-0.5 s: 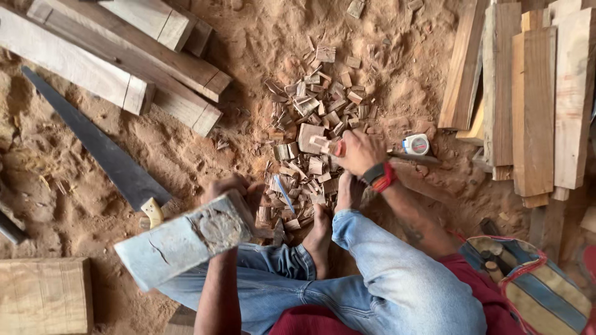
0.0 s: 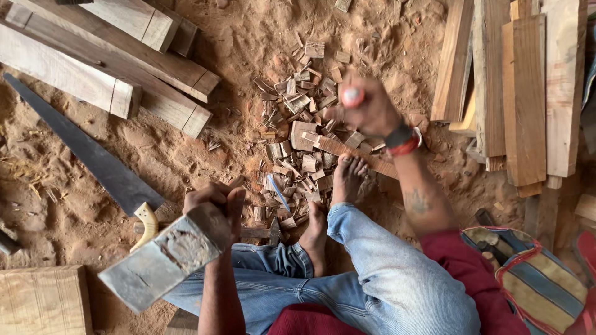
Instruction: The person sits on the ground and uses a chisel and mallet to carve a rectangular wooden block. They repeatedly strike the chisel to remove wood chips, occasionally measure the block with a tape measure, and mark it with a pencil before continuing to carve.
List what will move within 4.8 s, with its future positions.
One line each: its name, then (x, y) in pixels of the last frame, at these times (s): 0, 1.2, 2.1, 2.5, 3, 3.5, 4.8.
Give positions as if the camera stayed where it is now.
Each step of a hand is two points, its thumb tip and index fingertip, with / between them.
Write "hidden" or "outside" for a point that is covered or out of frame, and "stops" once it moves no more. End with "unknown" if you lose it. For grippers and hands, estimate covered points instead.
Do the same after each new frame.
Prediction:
metal adze hammer with dark handle: (191, 242) (205, 277) (218, 135) (181, 147) (168, 235) (172, 231) (300, 124)
chisel with red-orange handle: (349, 100) (251, 86) (252, 100) (343, 63) (346, 84) (341, 86) (324, 118)
left hand: (238, 189)/(225, 194) (238, 216)/(228, 224) (233, 164)/(223, 157) (227, 178)/(211, 178) (210, 193)/(200, 201) (216, 194)/(203, 200) (290, 163)/(286, 145)
right hand: (329, 105)/(345, 100) (238, 103)/(246, 88) (245, 104)/(243, 91) (315, 70)/(319, 68) (327, 73)/(332, 77) (317, 78)/(325, 84) (303, 127)/(309, 121)

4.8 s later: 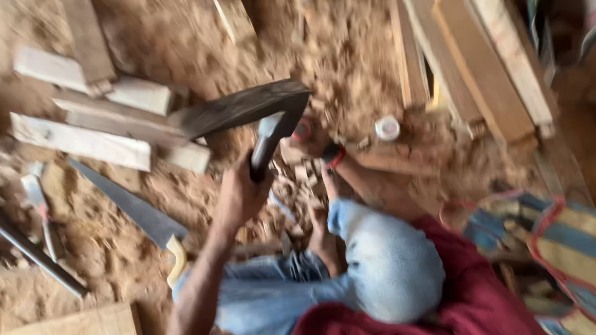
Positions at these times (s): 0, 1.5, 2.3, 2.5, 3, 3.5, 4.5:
metal adze hammer with dark handle: (268, 138) (267, 140) (255, 233) (257, 236) (255, 233) (261, 201) (230, 199)
chisel with red-orange handle: (301, 131) (303, 122) (294, 84) (264, 102) (289, 106) (322, 136) (253, 111)
left hand: (269, 171)/(262, 158) (269, 178)/(258, 173) (268, 254)/(254, 252) (271, 256)/(258, 255) (271, 254)/(262, 256) (274, 232)/(263, 230) (252, 222)/(241, 224)
right hand: (285, 143)/(289, 137) (280, 132)/(277, 116) (274, 93)/(282, 77) (244, 115)/(257, 103) (273, 115)/(285, 113) (303, 143)/(311, 139) (237, 123)/(247, 111)

